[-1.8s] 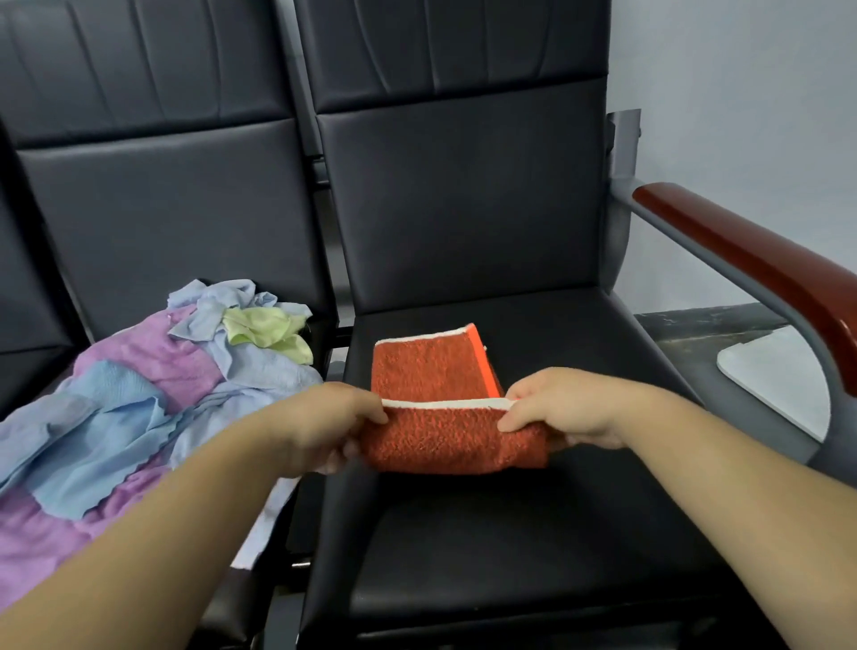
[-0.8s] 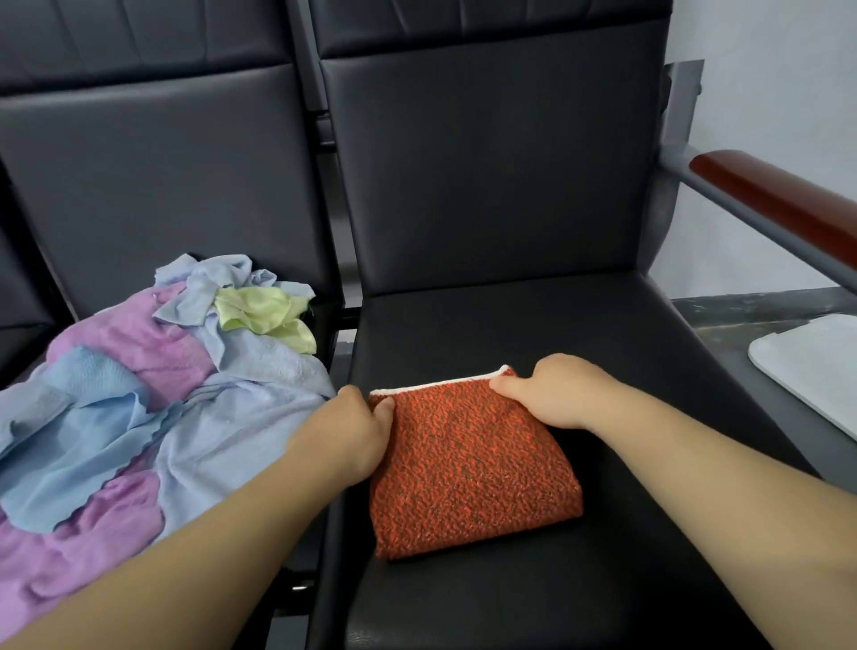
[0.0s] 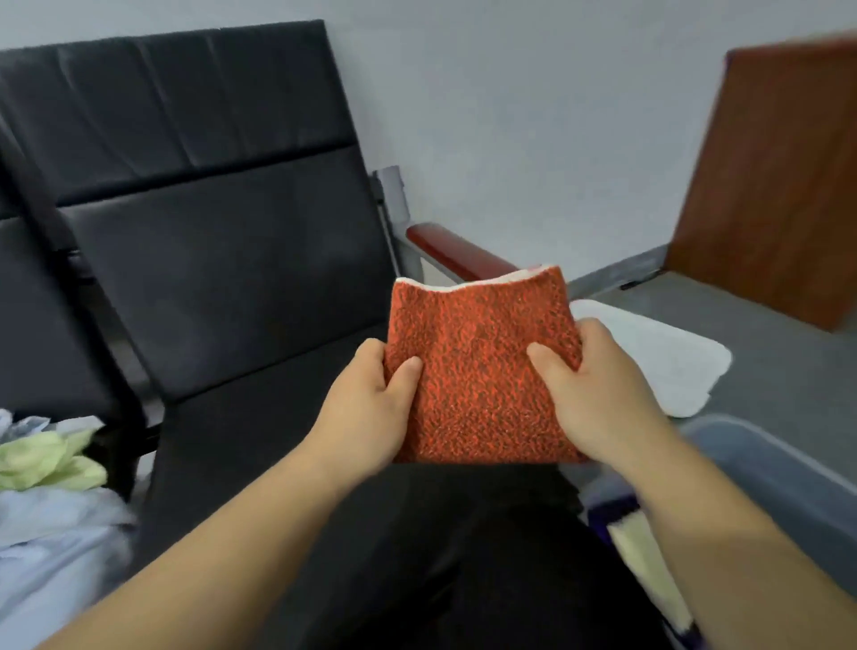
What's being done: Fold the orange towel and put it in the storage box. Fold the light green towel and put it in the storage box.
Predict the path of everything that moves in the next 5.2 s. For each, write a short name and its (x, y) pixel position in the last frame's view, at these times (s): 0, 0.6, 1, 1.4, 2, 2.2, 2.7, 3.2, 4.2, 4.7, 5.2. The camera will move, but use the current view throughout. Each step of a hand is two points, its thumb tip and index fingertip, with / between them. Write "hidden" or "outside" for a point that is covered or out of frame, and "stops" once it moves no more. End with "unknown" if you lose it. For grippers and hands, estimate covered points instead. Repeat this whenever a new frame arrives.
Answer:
orange towel: (482, 371) outside outside hidden hidden hidden hidden hidden hidden hidden hidden
light green towel: (47, 460) (47, 460) (47, 460) (47, 460) (47, 460) (47, 460) (15, 449) outside (61, 427) (82, 503) (98, 423)
left hand: (414, 349)/(403, 374) outside (824, 644)/(804, 604) (548, 437)/(545, 410) outside outside outside (5, 486)/outside (50, 454)/(90, 475) (29, 452)/(41, 462) (38, 453)/(57, 490)
right hand: (532, 335)/(547, 334) outside outside (617, 445)/(615, 420) (36, 492)/(40, 478) outside (47, 447)/(62, 452) (2, 382)/outside (60, 389)/(22, 403) (85, 506)/(83, 502) (82, 376)/(73, 405)

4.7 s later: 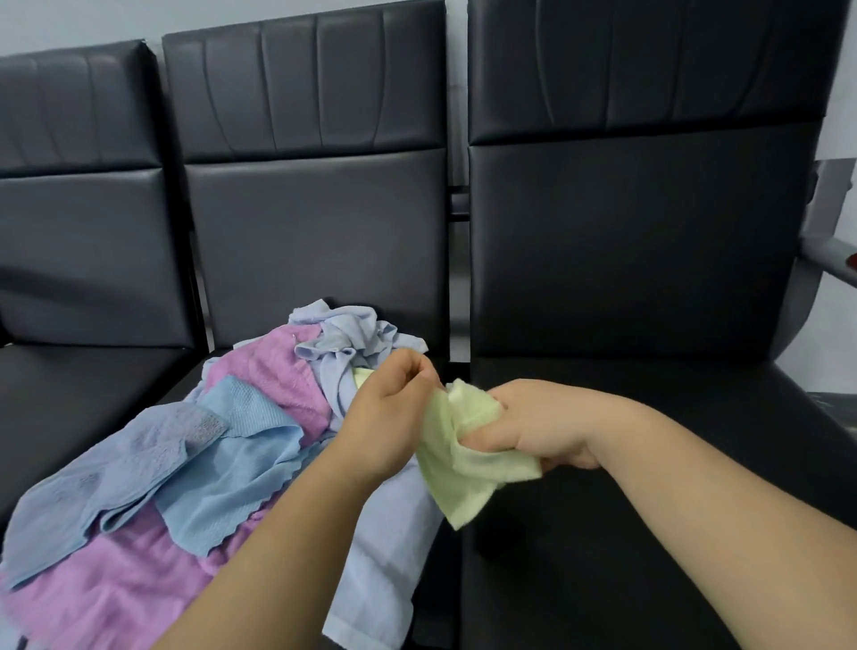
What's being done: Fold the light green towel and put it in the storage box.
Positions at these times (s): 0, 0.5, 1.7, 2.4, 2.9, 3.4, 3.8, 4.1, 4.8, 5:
light green towel: (462, 449) (486, 372) (490, 415) (515, 463) (563, 424) (672, 529) (655, 521) (676, 543) (681, 593) (689, 596)
left hand: (424, 375)/(433, 389) (418, 375)/(419, 415) (397, 382)/(412, 417) (405, 396)/(418, 427) (510, 420)/(502, 436) (604, 514)/(616, 467) (627, 553)/(647, 505) (651, 476)/(641, 498) (575, 451)/(546, 469) (591, 475)/(580, 456)
right hand: (464, 454)/(454, 444) (499, 323)/(475, 346) (489, 367)/(455, 369) (480, 446)/(473, 439) (586, 360)/(575, 368) (702, 458)/(719, 432) (679, 554)/(715, 559) (705, 491)/(692, 486) (696, 464)/(655, 468) (686, 450)/(638, 455)

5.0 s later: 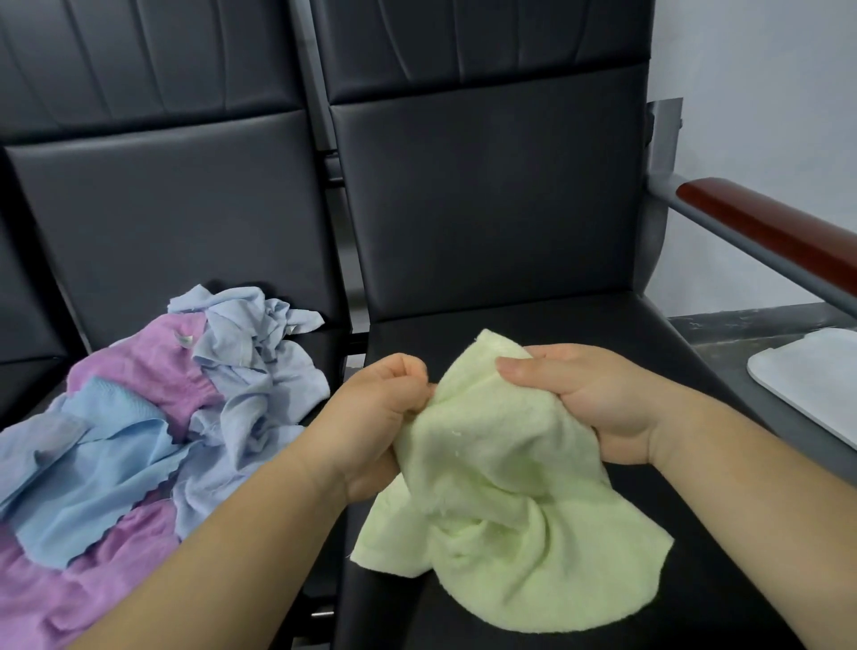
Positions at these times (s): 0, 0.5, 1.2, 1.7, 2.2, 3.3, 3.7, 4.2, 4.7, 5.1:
light green towel: (502, 496) (504, 505) (504, 508) (494, 497) (465, 464) (450, 438) (446, 437) (450, 433) (453, 426) (456, 451)
left hand: (428, 410)/(415, 394) (391, 344)/(399, 353) (398, 404)/(384, 428) (426, 402)/(405, 415) (416, 391)/(412, 384) (424, 427)/(417, 385) (402, 382)/(419, 341) (402, 382)/(422, 348) (388, 395)/(403, 374) (402, 465)/(401, 436)
right hand: (499, 372)/(476, 385) (506, 468)/(489, 456) (519, 474)/(528, 461) (522, 500)/(517, 470) (500, 481)/(484, 442) (501, 411)/(520, 424) (512, 448)/(527, 438) (522, 450)/(529, 434) (512, 425)/(496, 391) (536, 406)/(528, 399)

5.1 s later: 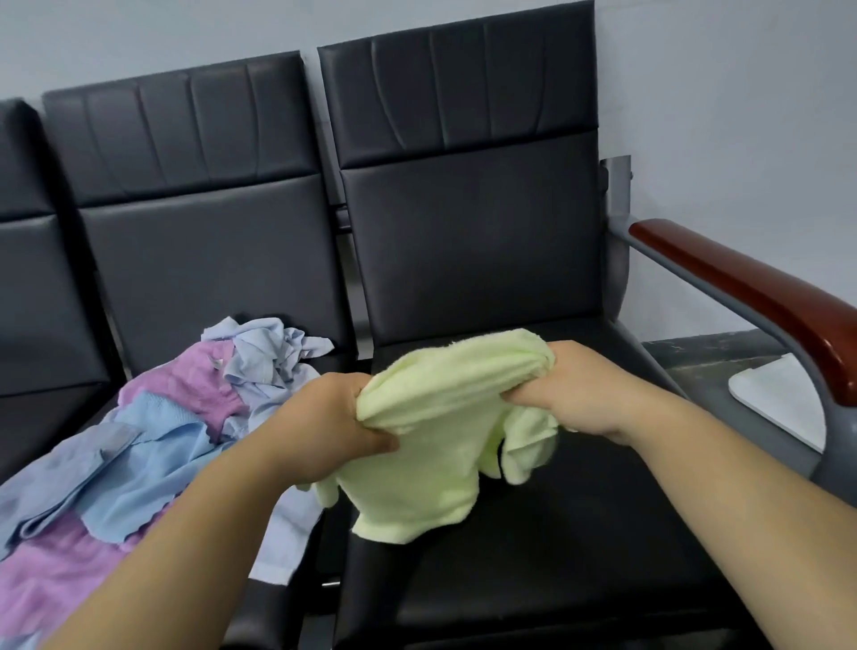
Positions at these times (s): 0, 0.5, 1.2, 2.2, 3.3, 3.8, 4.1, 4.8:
light green towel: (435, 426) (459, 384) (444, 273) (476, 487) (484, 495) stops
left hand: (394, 440)/(394, 417) (403, 373)/(400, 310) (354, 276)/(342, 271) (392, 477)/(376, 468) (384, 444)/(367, 449) (381, 436)/(368, 446) (377, 430)/(363, 442) (372, 420)/(365, 435)
right hand: (496, 393)/(491, 389) (531, 361)/(521, 336) (508, 251)/(519, 251) (540, 476)/(533, 466) (534, 442)/(530, 429) (542, 402)/(538, 403) (542, 396)/(543, 398) (545, 381)/(553, 388)

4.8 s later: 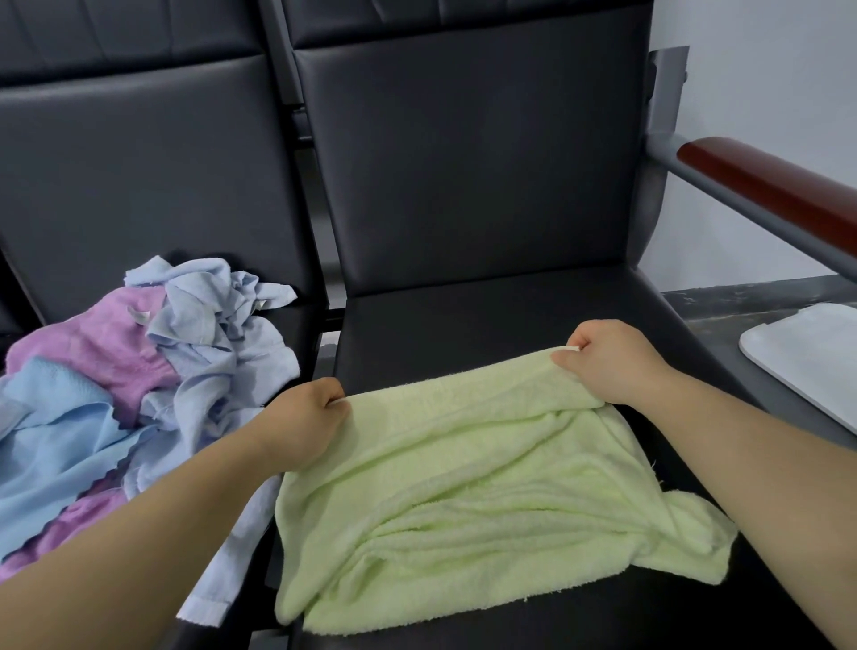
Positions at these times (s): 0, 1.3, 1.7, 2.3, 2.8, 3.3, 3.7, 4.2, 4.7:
light green towel: (475, 493) (472, 474) (451, 319) (472, 376) (484, 451) (483, 426) (482, 420) (491, 419) (482, 446)
left hand: (340, 395)/(331, 414) (299, 381)/(300, 396) (211, 244)/(231, 250) (267, 368)/(259, 379) (307, 372)/(305, 389) (337, 349)/(338, 364) (348, 350)/(340, 354) (448, 409)/(438, 396) (458, 494)/(444, 444)
right hand: (558, 349)/(568, 358) (625, 342)/(601, 339) (622, 181)/(615, 171) (656, 318)/(639, 331) (632, 371)/(622, 379) (615, 347)/(616, 361) (608, 339)/(616, 355) (594, 388)/(590, 397) (557, 533)/(534, 529)

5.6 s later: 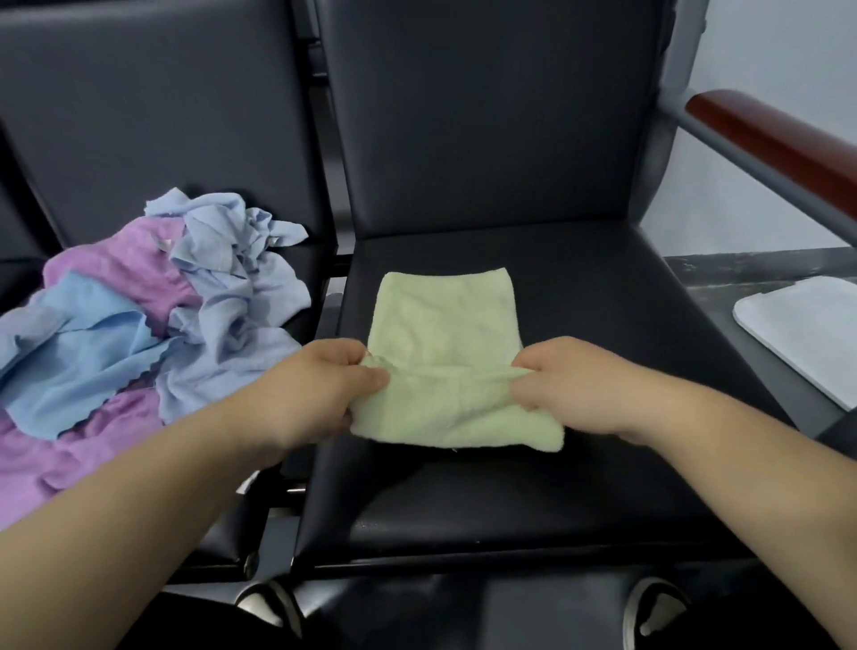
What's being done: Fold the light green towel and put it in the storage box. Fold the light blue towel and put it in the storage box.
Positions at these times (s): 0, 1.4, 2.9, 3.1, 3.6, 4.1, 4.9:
light green towel: (449, 369) (465, 349) outside outside hidden hidden hidden
left hand: (385, 368)/(370, 380) (412, 304)/(404, 317) outside outside (730, 397)/(733, 325) (201, 318)/(180, 277) (50, 348)/(30, 303)
right hand: (519, 393)/(539, 404) (514, 302)/(524, 307) outside outside outside (261, 289)/(273, 250) (131, 305)/(142, 319)

